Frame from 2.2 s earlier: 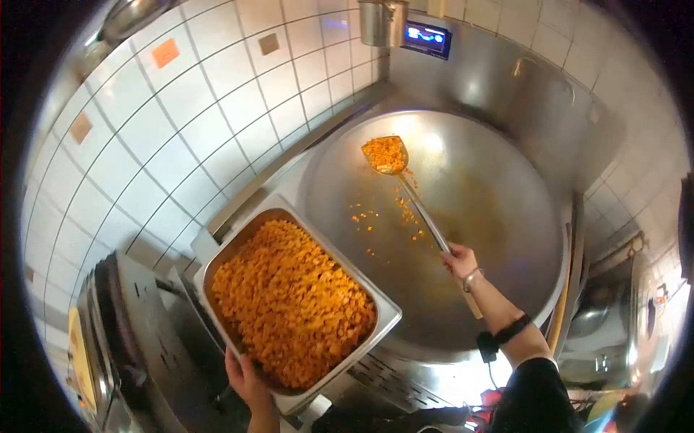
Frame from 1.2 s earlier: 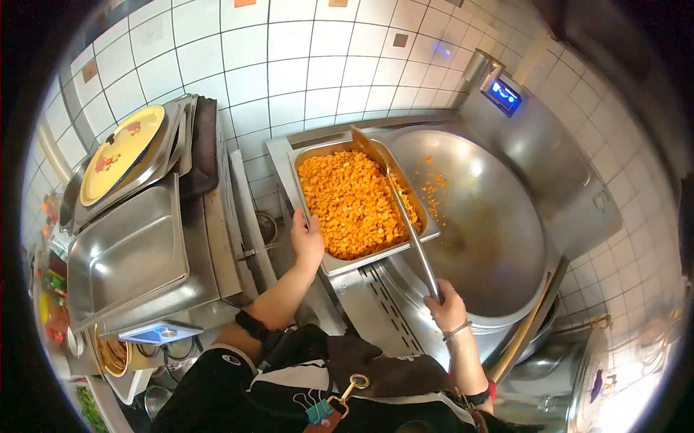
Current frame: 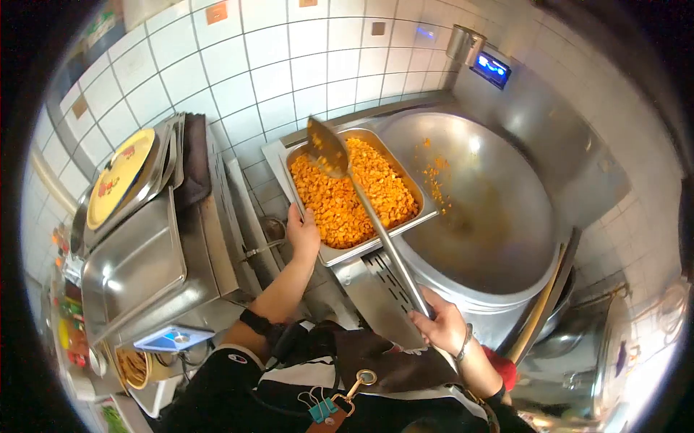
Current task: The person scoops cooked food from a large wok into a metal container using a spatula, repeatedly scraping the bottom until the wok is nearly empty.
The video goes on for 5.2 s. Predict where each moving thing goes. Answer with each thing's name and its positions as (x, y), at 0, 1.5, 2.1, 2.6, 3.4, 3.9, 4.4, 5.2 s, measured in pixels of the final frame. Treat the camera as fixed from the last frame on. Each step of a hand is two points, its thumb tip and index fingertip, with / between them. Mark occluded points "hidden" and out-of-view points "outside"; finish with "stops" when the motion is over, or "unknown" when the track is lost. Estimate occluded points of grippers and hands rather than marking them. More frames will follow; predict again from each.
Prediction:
long-handled metal spatula: (376, 224) (391, 242) (403, 242) (397, 223) (391, 222) (397, 209) (396, 215) (419, 211)
right hand: (412, 319)/(412, 291) (433, 340)/(430, 319) (433, 351)/(437, 325) (408, 328)/(416, 308) (411, 307)/(416, 306) (414, 299)/(415, 297) (411, 302)/(412, 300) (419, 311)/(420, 297)

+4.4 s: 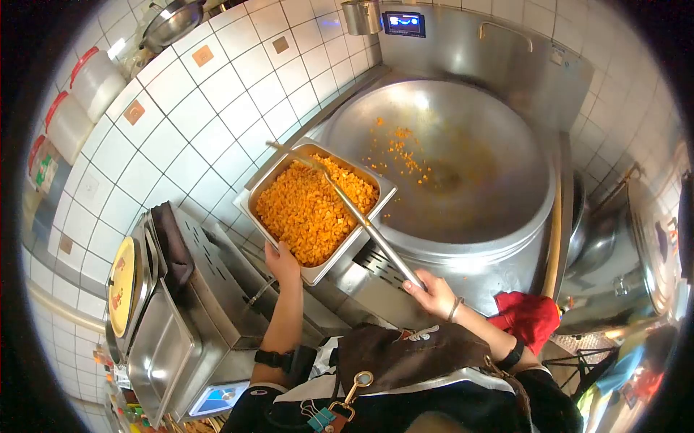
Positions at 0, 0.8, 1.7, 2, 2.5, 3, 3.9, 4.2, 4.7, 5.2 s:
long-handled metal spatula: (355, 211) (370, 199) (498, 203) (442, 189) (451, 186) (430, 181) (481, 199) (418, 166) (420, 140) (402, 140)
left hand: (280, 241)/(274, 232) (279, 242)/(270, 236) (279, 244)/(273, 239) (281, 242)/(274, 238) (281, 242)/(275, 237) (279, 243)/(270, 238) (279, 244)/(273, 237) (275, 251)/(266, 248) (281, 241)/(273, 237) (280, 242)/(271, 239)
right hand: (405, 286)/(409, 283) (412, 294)/(410, 278) (536, 201)/(540, 200) (457, 197)/(464, 194) (474, 190)/(477, 188) (444, 189)/(446, 187) (496, 203)/(496, 205) (427, 183)/(428, 181) (429, 163)/(430, 157) (463, 189)/(460, 172)

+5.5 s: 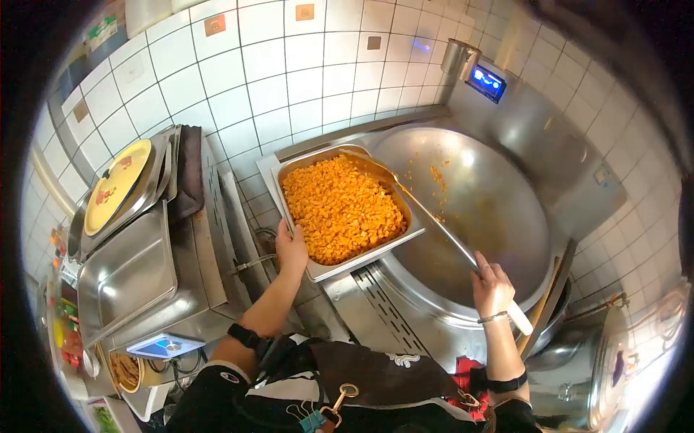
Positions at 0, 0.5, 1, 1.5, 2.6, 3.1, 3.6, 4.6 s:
long-handled metal spatula: (434, 220) (443, 223) (444, 227) (509, 257) (440, 191) (458, 182) (437, 223) (469, 211)
right hand: (476, 274)/(480, 254) (477, 281)/(482, 264) (476, 284)/(483, 267) (527, 281)/(528, 286) (440, 208)/(439, 208) (476, 224)/(476, 219) (471, 273)/(478, 259) (496, 277)/(498, 267)

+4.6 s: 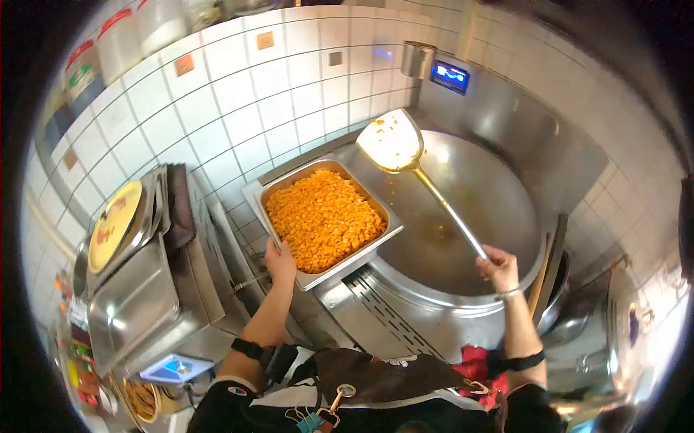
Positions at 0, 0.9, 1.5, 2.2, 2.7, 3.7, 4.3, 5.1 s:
long-handled metal spatula: (442, 202) (430, 240) (416, 187) (409, 223) (415, 202) (460, 210) (422, 180) (425, 187)
left hand: (284, 241)/(273, 236) (284, 243)/(277, 236) (273, 250)/(266, 245) (282, 243)/(269, 236) (284, 241)/(274, 235) (281, 244)/(273, 237) (279, 249)/(269, 241) (277, 251)/(268, 243)
right hand: (480, 260)/(481, 251) (443, 256)/(447, 260) (421, 210)/(425, 206) (444, 262)/(451, 248) (460, 252)/(464, 237) (457, 223)/(459, 225) (420, 191)/(423, 185) (426, 198)/(427, 191)

